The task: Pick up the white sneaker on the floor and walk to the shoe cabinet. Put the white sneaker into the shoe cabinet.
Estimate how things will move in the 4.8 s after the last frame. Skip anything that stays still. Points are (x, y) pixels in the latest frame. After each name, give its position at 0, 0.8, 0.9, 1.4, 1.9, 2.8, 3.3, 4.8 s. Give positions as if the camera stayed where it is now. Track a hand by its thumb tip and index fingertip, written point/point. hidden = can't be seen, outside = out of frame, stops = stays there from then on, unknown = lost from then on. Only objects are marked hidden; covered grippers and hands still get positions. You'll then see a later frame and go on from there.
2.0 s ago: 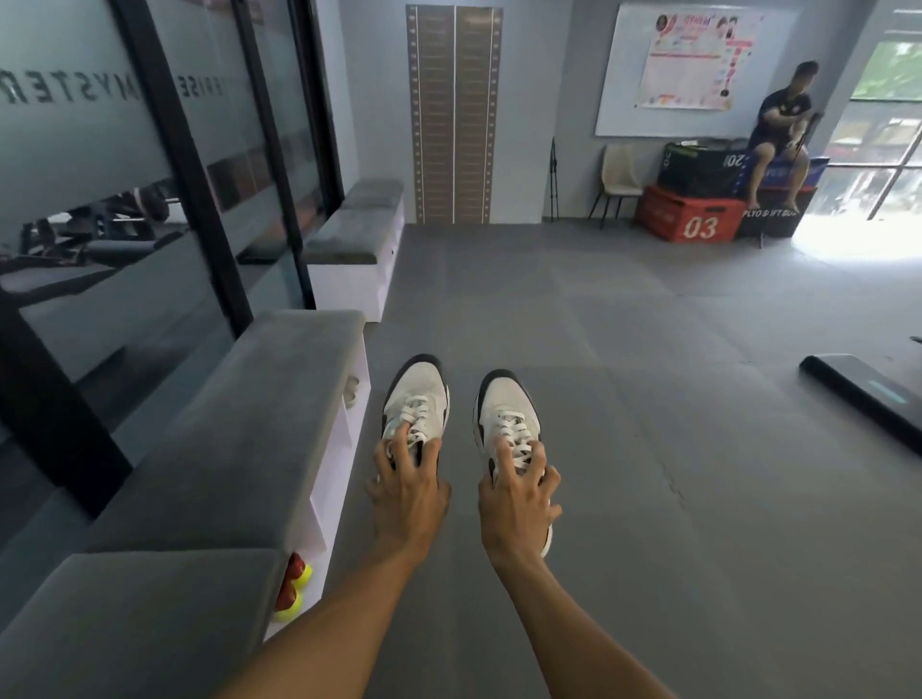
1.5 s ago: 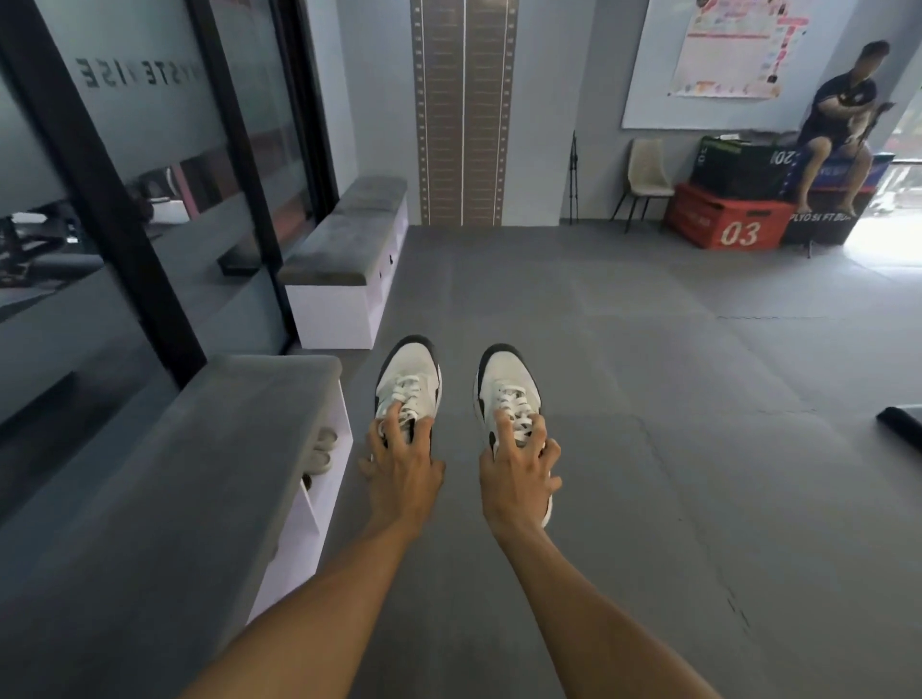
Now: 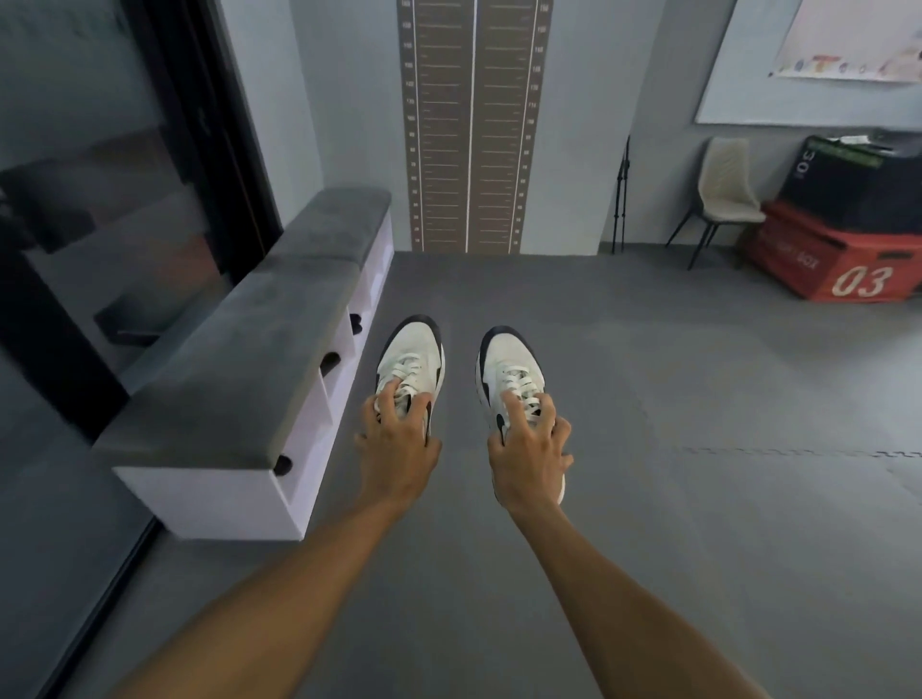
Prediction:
white sneaker with black trim: (406, 395) (449, 230) (449, 217) (458, 177) (459, 166) (427, 175) (412, 193) (355, 292)
white sneaker with black trim: (520, 406) (500, 230) (496, 217) (496, 185) (490, 164) (439, 173) (419, 190) (358, 286)
left hand: (428, 435)/(422, 399) (465, 253)/(459, 232) (463, 241)/(458, 222) (469, 193)/(466, 179) (468, 174)/(465, 165) (430, 175)/(423, 174) (413, 192)/(406, 196) (356, 286)/(352, 290)
right hand: (500, 431)/(508, 394) (490, 235)/(494, 219) (487, 226)/(490, 211) (488, 188)/(492, 177) (485, 167)/(486, 158) (436, 169)/(428, 166) (415, 190)/(407, 191) (358, 282)/(352, 282)

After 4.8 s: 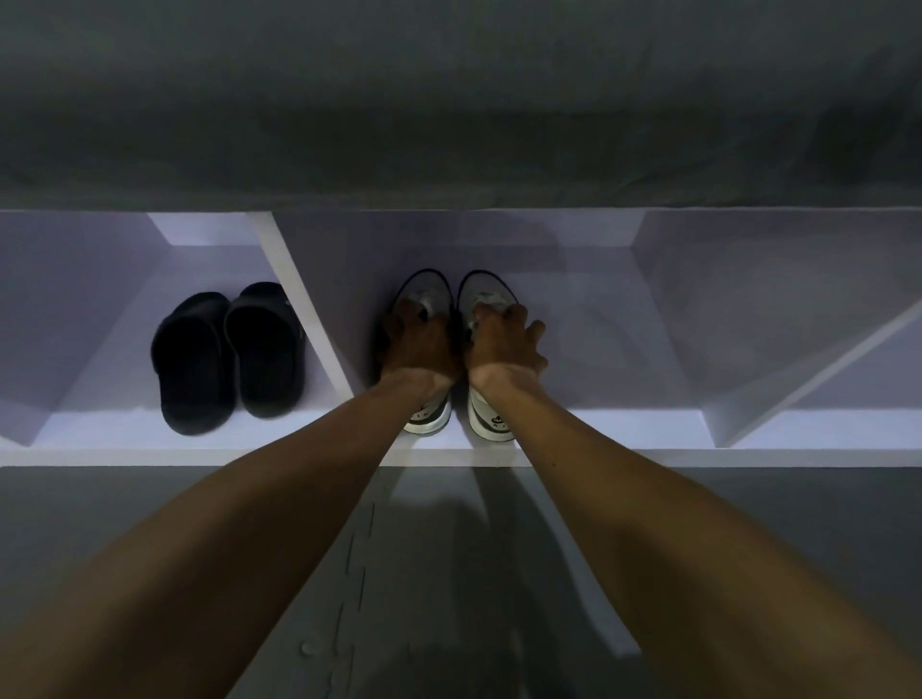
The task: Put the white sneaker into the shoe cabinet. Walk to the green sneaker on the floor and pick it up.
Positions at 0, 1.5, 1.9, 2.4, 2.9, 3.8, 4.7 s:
white sneaker with black trim: (422, 350) (358, 300) hidden hidden hidden hidden hidden
white sneaker with black trim: (491, 353) (456, 290) hidden hidden hidden hidden hidden
left hand: (462, 342)/(451, 334) (280, 414)/(292, 405) unknown
right hand: (479, 340)/(478, 317) (320, 408)/(345, 437) unknown

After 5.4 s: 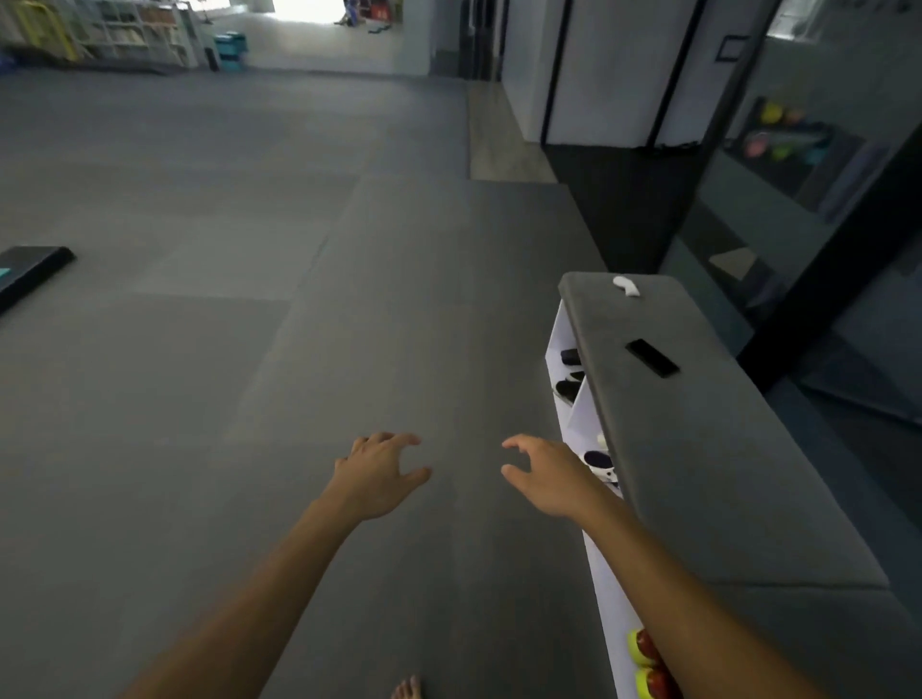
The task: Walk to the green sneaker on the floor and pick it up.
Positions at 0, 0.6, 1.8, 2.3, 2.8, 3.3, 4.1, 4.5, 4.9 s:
left hand: (435, 453)/(422, 427) (483, 243)/(475, 238) (517, 127)/(513, 128) (593, 115)/(596, 119) (656, 124)/(663, 126) (674, 165)/(682, 166) (637, 277)/(644, 275) (633, 285)/(638, 280) (632, 284)/(641, 278)
right hand: (506, 454)/(506, 432) (515, 247)/(516, 242) (534, 130)/(536, 130) (601, 121)/(606, 121) (663, 127)/(672, 128) (684, 163)/(693, 165) (643, 281)/(651, 284) (635, 287)/(647, 298) (636, 290)/(650, 296)

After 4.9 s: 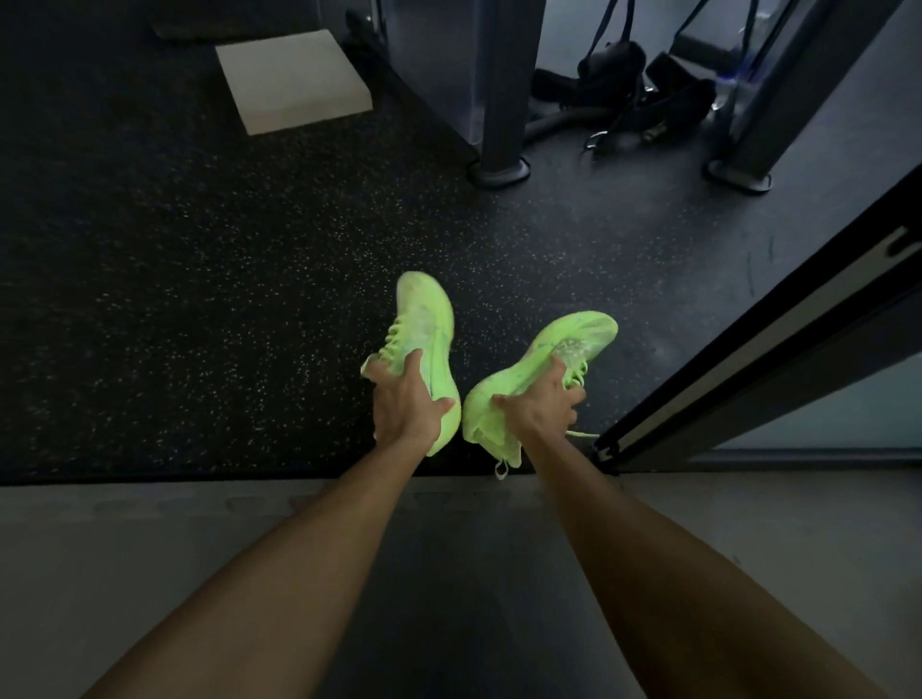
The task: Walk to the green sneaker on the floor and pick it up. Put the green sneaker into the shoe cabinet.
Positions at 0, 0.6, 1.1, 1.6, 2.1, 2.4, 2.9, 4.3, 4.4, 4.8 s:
neon green sneaker: (421, 360) (378, 379) (383, 381) (401, 375) (403, 375) (402, 375) (397, 376) hidden hidden hidden
neon green sneaker: (539, 385) (505, 373) (486, 380) (477, 377) (472, 376) (471, 376) (471, 375) hidden hidden hidden
left hand: (447, 402)/(418, 354) (396, 400)/(400, 379) (435, 414)/(415, 358) (427, 419)/(422, 371) (433, 405)/(432, 362) (435, 405)/(432, 360) (433, 418)/(425, 369) unknown
right hand: (499, 399)/(554, 359) (486, 391)/(480, 380) (466, 388)/(465, 360) (469, 408)/(467, 353) (444, 411)/(456, 352) (443, 414)/(449, 352) (450, 415)/(451, 360) unknown

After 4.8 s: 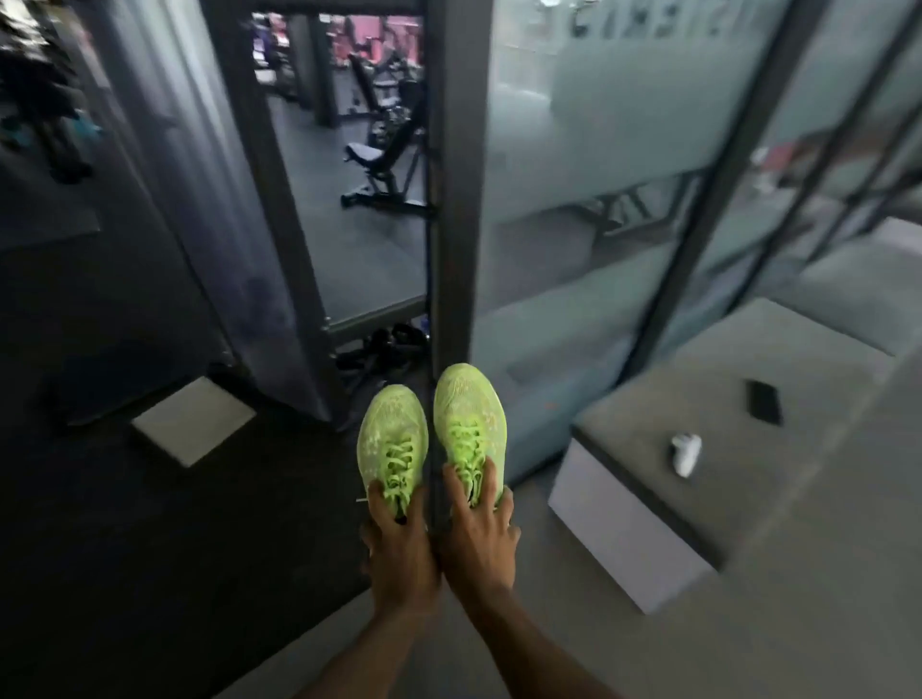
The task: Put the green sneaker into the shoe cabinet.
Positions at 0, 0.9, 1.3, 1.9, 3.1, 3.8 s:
neon green sneaker: (393, 461) outside outside outside outside outside
neon green sneaker: (470, 440) outside outside outside outside outside
left hand: (437, 530)/(423, 481) outside outside outside outside outside
right hand: (436, 518)/(451, 462) outside outside outside outside outside

